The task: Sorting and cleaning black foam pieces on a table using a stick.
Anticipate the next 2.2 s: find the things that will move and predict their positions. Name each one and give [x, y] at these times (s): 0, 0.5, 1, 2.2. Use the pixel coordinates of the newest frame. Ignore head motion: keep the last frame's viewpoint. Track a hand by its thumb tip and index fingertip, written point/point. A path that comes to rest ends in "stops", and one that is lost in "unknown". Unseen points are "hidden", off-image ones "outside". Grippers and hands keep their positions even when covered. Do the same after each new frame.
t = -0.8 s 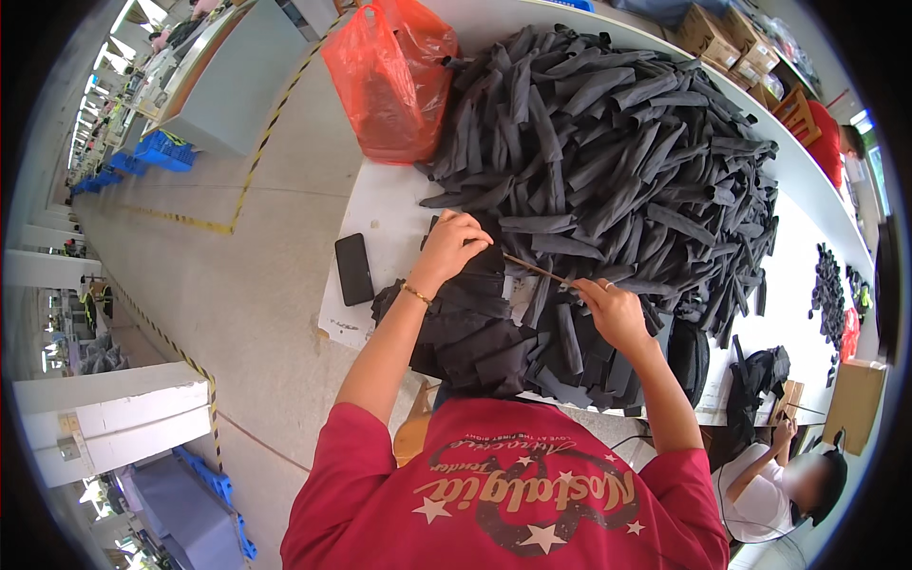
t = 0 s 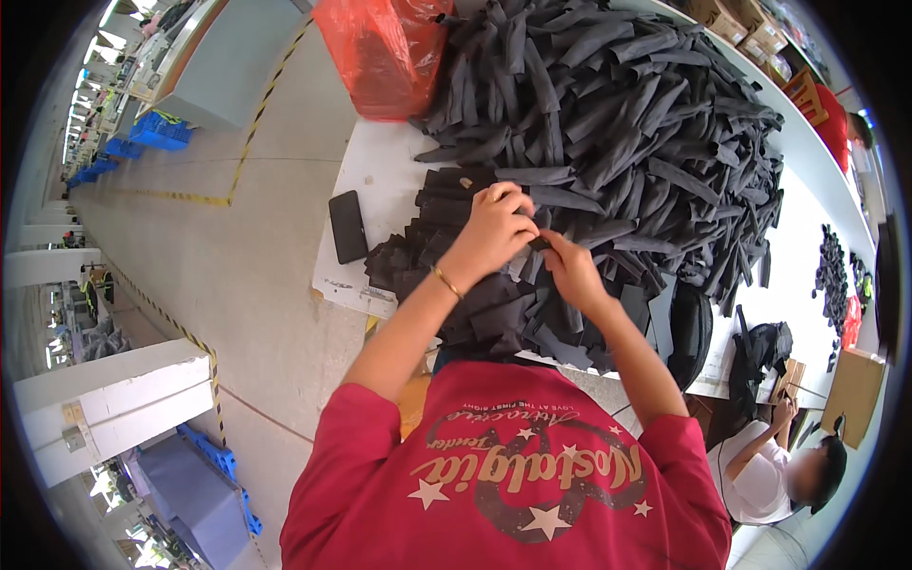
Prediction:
wooden stick: [522, 228] [486, 243] [535, 275] [631, 35]
black foam strip: [524, 229] [486, 247] [460, 224] hidden
left hand: [525, 233]/[524, 222] [469, 216]/[483, 220] [424, 190]/[443, 204] [479, 183]/[473, 172]
right hand: [548, 251]/[544, 236] [509, 288]/[511, 280] [550, 312]/[561, 296] [616, 69]/[619, 71]

